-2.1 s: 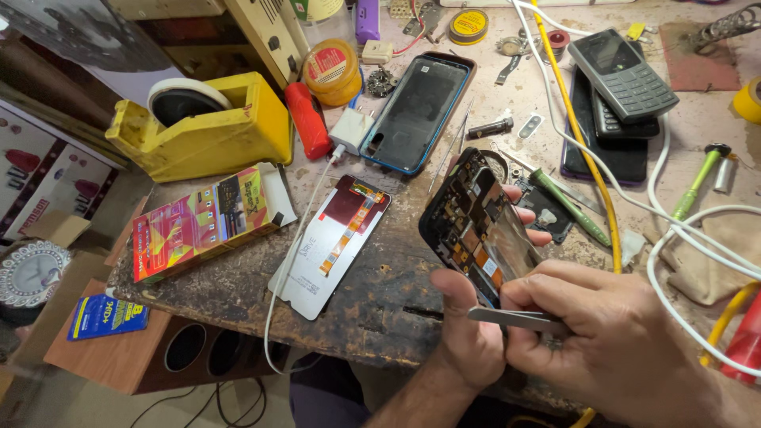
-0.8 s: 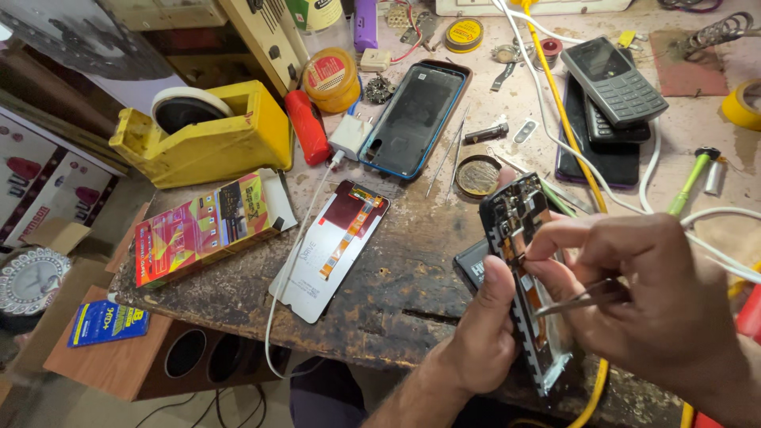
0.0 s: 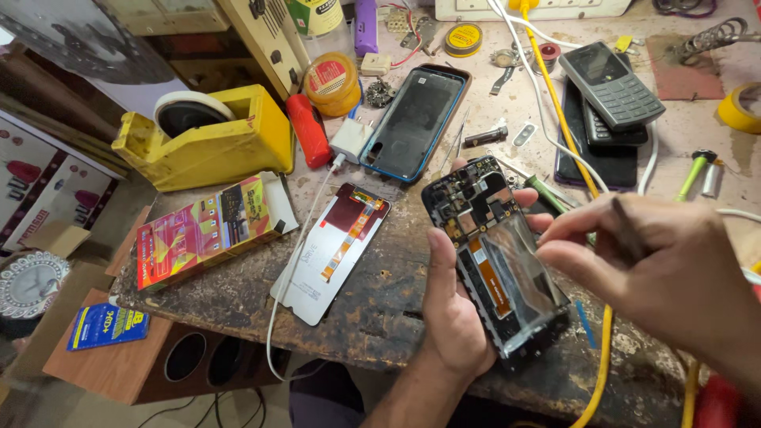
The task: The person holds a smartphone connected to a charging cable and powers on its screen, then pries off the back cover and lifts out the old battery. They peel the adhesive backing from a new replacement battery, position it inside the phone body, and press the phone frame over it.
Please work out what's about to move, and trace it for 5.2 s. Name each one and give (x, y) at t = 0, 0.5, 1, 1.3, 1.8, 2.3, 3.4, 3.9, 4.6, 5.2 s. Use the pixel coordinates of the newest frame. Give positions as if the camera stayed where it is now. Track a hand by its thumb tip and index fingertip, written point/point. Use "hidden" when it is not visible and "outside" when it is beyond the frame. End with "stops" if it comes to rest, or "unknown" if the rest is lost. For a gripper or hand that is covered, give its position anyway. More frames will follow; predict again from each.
black phone frame with circuit board: (495, 259) (502, 270) (502, 277) (499, 269) (506, 272) (510, 273) (492, 263) (481, 252) (491, 247) (469, 235)
metal tweezers: (628, 228) (537, 288) (545, 370) (563, 293) (534, 259) (548, 352) (609, 250) (637, 280) (557, 357) (561, 363)
clear plastic adhesive film: (521, 271) (526, 275) (514, 284) (520, 269) (532, 295) (511, 279) (515, 292) (526, 287) (520, 291) (512, 288)
left hand: (423, 229)/(481, 170) (456, 245)/(491, 180) (455, 233)/(506, 194) (448, 229)/(504, 200) (457, 224)/(520, 199) (463, 229)/(510, 184) (429, 211)/(498, 181) (398, 204)/(453, 150) (440, 197)/(470, 146) (399, 190)/(436, 139)
right hand: (565, 237)/(563, 223) (545, 271)/(555, 248) (532, 323)/(551, 311) (538, 279)/(537, 240) (548, 266)/(544, 220) (525, 313)/(547, 307) (545, 265)/(538, 275) (557, 277)/(583, 290) (541, 350)/(554, 297) (525, 334)/(569, 316)

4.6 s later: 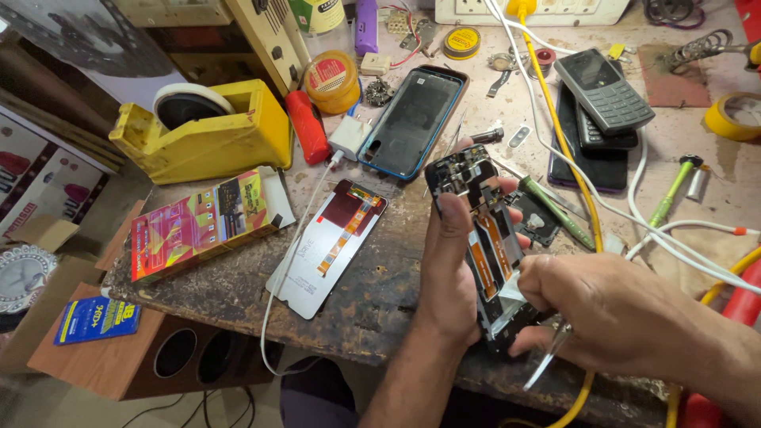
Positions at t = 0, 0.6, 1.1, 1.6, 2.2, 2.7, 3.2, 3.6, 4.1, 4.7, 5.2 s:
black phone frame with circuit board: (485, 246) (463, 235) (441, 237) (456, 245) (476, 247) (465, 242) (464, 223) (491, 170) (563, 110) (501, 211) (490, 223)
silver VB Tech display panel with orange flex cable: hidden hidden hidden hidden hidden (450, 272) (438, 247) (437, 228) (437, 225) (408, 231) (392, 239)
metal tweezers: (547, 357) (551, 362) (573, 256) (594, 161) hidden hidden (610, 198) stops
clear plastic adhesive film: (512, 291) (504, 289) (644, 131) (615, 128) hidden hidden hidden hidden hidden (542, 187) (542, 187)
left hand: (436, 196)/(467, 147) (396, 187)/(433, 139) (353, 195)/(413, 137) (379, 191)/(431, 141) (422, 191)/(452, 143) (409, 192)/(433, 143) (391, 203)/(392, 144) (383, 202)/(410, 160) (378, 196)/(419, 155) (355, 219)/(398, 173) (334, 229)/(354, 171)
right hand: (531, 349)/(545, 297) (516, 333)/(559, 316) (612, 178)/(652, 121) (605, 182)/(607, 162) (491, 230)/(490, 177) (526, 245)/(520, 176) (501, 282)/(502, 186) (540, 234)/(513, 169) (643, 138)/(543, 129) (536, 214)/(513, 225) (528, 221)/(543, 200)

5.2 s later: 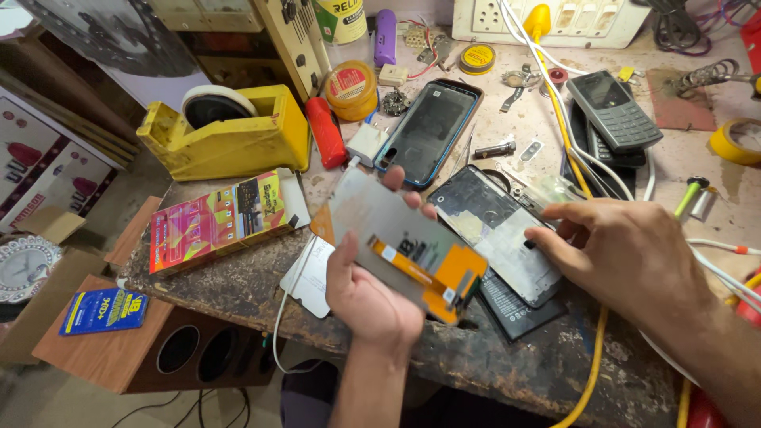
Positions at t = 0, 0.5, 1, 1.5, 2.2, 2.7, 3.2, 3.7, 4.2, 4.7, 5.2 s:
black phone frame with circuit board: (497, 233) (453, 191) stops
silver VB Tech display panel with orange flex cable: (402, 244) (428, 264) (414, 257) (427, 259) (418, 254) (409, 252) (436, 245) (478, 259) (508, 259) (508, 289) (523, 309)
blue adhesive backing strip: hidden hidden (475, 343) (478, 340) (482, 335) (499, 307) (555, 247) (555, 225) (554, 206) (554, 187) (556, 189)
left hand: (346, 231)/(368, 176) (379, 224)/(409, 174) (388, 239)/(406, 189) (412, 245)/(412, 185) (396, 233)/(405, 178) (412, 258)/(405, 184) (438, 263)/(371, 187) (526, 294)/(425, 211) (483, 223)/(470, 156) (525, 187)/(531, 188) (539, 197)/(537, 191)
right hand: (534, 233)/(549, 213) (510, 313)/(465, 268) (520, 310)/(496, 293) (490, 300)/(497, 245) (494, 295)/(495, 235) (514, 296)/(496, 239) (574, 203)/(535, 207) (557, 200)/(527, 207) (580, 183)/(557, 191) (561, 199)/(533, 208) (585, 207)/(634, 177)

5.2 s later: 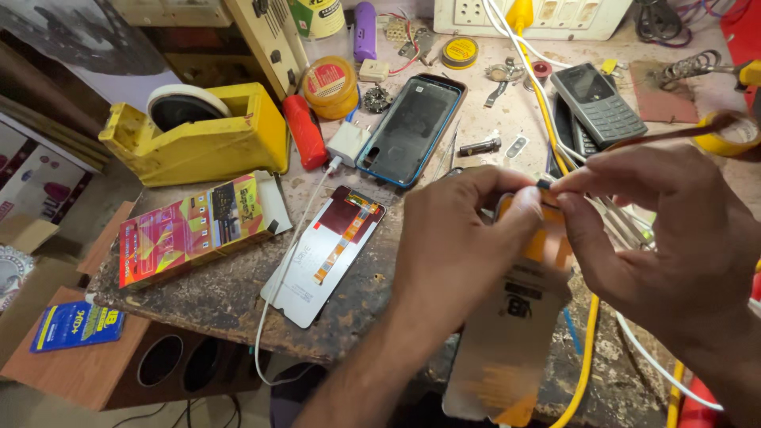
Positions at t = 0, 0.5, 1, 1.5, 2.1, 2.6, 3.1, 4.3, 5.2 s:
silver VB Tech display panel with orange flex cable: (514, 309) (520, 318) (525, 316) (526, 310) (530, 320) (530, 318) (525, 318) (519, 310) (526, 318)
left hand: (527, 195)/(524, 188) (552, 204)/(548, 193) (566, 210)/(562, 198) (564, 204)/(560, 193) (570, 211)/(566, 203) (568, 208)/(566, 201) (569, 209)/(565, 201) (524, 199)/(527, 197) (547, 215)/(551, 207)
right hand: (574, 203)/(622, 172) (567, 208)/(647, 164) (575, 195)/(654, 163) (573, 195)/(660, 167) (574, 200)/(641, 189) (574, 198)/(643, 190) (577, 200)/(645, 187) (674, 137)/(694, 137) (556, 214)/(630, 182)

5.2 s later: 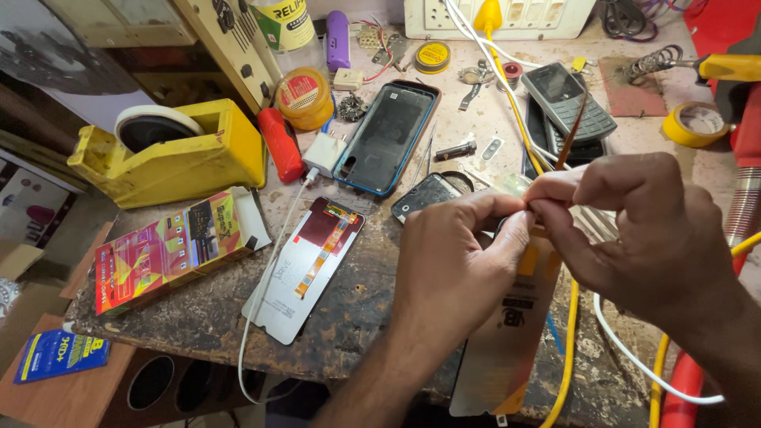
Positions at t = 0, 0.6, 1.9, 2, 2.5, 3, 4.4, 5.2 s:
silver VB Tech display panel with orange flex cable: (511, 319) (513, 314) (515, 274) (516, 275) (527, 280) (519, 274) (538, 302) (530, 304)
left hand: (525, 215)/(530, 207) (477, 204)/(483, 190) (471, 196)/(464, 180) (473, 196)/(475, 186) (484, 207)/(482, 196) (482, 203)/(457, 160) (505, 227)/(440, 168) (504, 231)/(434, 167)
right hand: (535, 213)/(603, 179) (640, 141)/(625, 126) (535, 252)/(501, 230) (531, 252)/(503, 235) (535, 252)/(507, 232) (536, 245)/(502, 228) (545, 227)/(527, 234) (550, 214)/(533, 237)

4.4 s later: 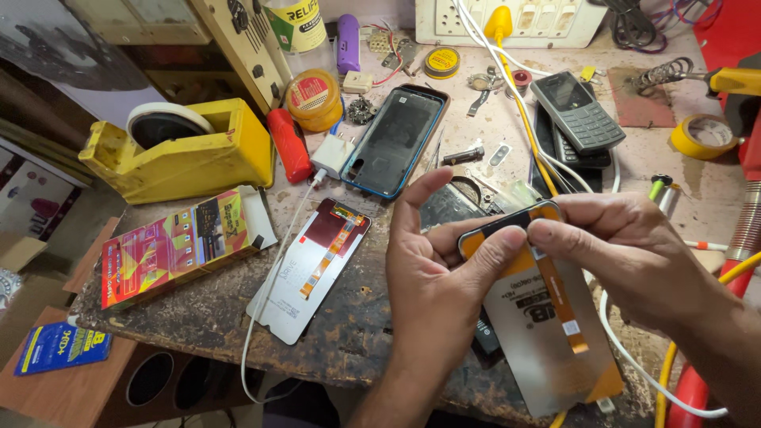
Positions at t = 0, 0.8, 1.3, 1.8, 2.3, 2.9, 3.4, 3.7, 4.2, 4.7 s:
black phone frame with circuit board: (449, 212) (449, 212) (449, 212) (449, 212) (449, 212) (449, 212) (449, 212) (478, 244) (553, 187) (489, 239)
silver VB Tech display panel with orange flex cable: (541, 309) (533, 311) (532, 322) (486, 262) (483, 272) (494, 258) (318, 222) (331, 231) (355, 245) (367, 251)
white display panel with dark red patch: (308, 269) (308, 269) (308, 269) (308, 269) (308, 269) (308, 269) (319, 290) (309, 280) (291, 264) (297, 262)
left hand: (510, 233)/(447, 172) (509, 237)/(441, 172) (509, 241)/(443, 176) (422, 198)/(379, 151) (423, 188)/(423, 184) (397, 182)/(383, 171) (269, 249)/(258, 227) (306, 268)/(287, 237) (362, 285)/(309, 246) (368, 290)/(328, 253)
right hand: (549, 235)/(531, 241) (556, 222)/(537, 244) (552, 222)/(538, 252) (503, 281)/(482, 270) (502, 292)/(527, 287) (519, 273)/(493, 254) (527, 208)/(521, 201) (480, 292)/(500, 191) (577, 204)/(564, 155) (504, 290)/(490, 204)

